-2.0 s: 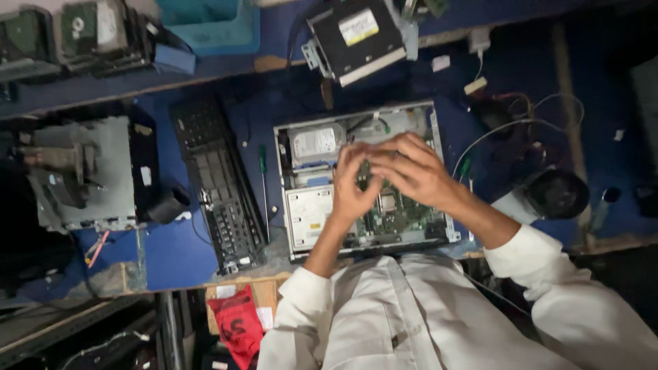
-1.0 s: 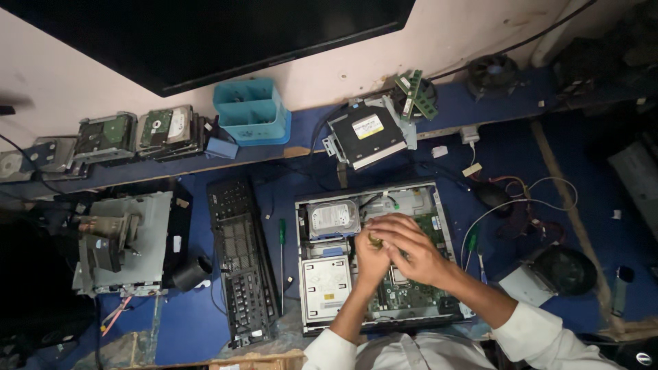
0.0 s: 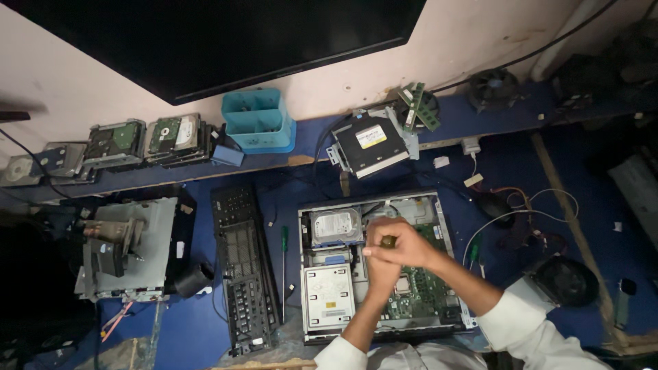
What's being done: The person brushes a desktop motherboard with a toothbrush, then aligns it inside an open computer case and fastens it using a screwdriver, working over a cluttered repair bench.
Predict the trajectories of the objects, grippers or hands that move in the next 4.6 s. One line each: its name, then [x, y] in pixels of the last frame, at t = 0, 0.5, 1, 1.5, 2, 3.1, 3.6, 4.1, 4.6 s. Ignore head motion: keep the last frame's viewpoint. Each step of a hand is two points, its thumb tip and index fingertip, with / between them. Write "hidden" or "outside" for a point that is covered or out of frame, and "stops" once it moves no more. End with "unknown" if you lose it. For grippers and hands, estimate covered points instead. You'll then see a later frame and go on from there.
yellow-handled screwdriver: [388, 243] [369, 253] [386, 241] [383, 247] [381, 247] [328, 351] [319, 366] [310, 367] [315, 347]
left hand: [394, 242]/[390, 229] [385, 246]/[379, 238] [399, 244]/[391, 234] [400, 252]/[394, 231] [400, 252]/[399, 240] [357, 323]/[340, 344] [349, 335]/[332, 359] [345, 341]/[325, 360] [351, 329]/[326, 343]
right hand: [368, 253]/[384, 250] [352, 265]/[372, 261] [366, 238]/[387, 244] [367, 240]/[383, 251] [366, 239]/[380, 250] [464, 238]/[464, 233] [471, 224]/[468, 221] [407, 291]/[406, 287] [416, 312]/[412, 308]

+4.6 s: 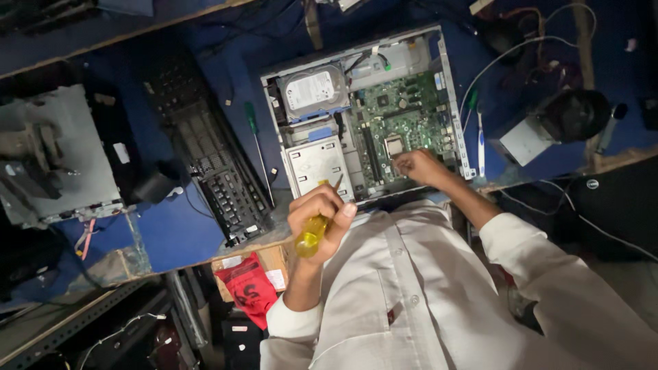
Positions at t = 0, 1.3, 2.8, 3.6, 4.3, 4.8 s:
yellow-handled screwdriver: [316, 227] [312, 227] [318, 223] [318, 224] [338, 219] [334, 219]
left hand: [351, 203]/[327, 221] [348, 201]/[323, 219] [353, 199]/[330, 219] [353, 199]/[329, 217] [378, 198]/[349, 212] [374, 196]/[345, 211]
right hand: [399, 169]/[394, 165] [391, 183]/[386, 181] [389, 181]/[384, 177] [387, 183]/[387, 176] [391, 178]/[390, 181] [391, 185]/[389, 182]

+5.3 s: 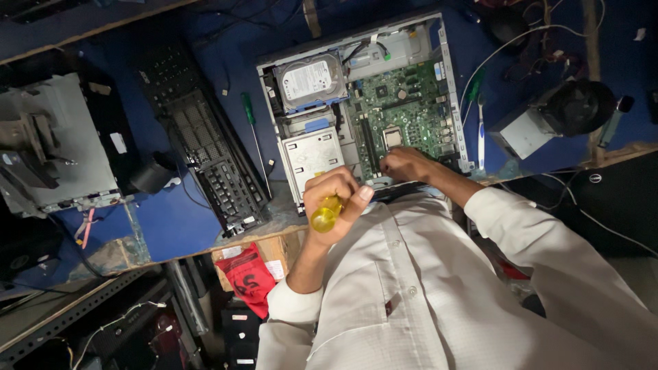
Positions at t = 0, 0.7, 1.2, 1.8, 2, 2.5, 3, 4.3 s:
yellow-handled screwdriver: [328, 212] [393, 168] [398, 157] [394, 157] [395, 157] [401, 165] [404, 177] [398, 174]
left hand: [369, 188]/[340, 203] [418, 178]/[398, 181] [409, 174]/[411, 153] [405, 172]/[404, 159] [406, 173]/[406, 160] [415, 176]/[418, 156] [413, 183]/[409, 163] [403, 179]/[401, 166]
right hand: [389, 174]/[387, 174] [415, 169]/[401, 142] [386, 176]/[378, 160] [383, 175]/[376, 160] [384, 176]/[377, 161] [410, 175]/[397, 156] [420, 194]/[411, 176] [412, 188]/[403, 172]

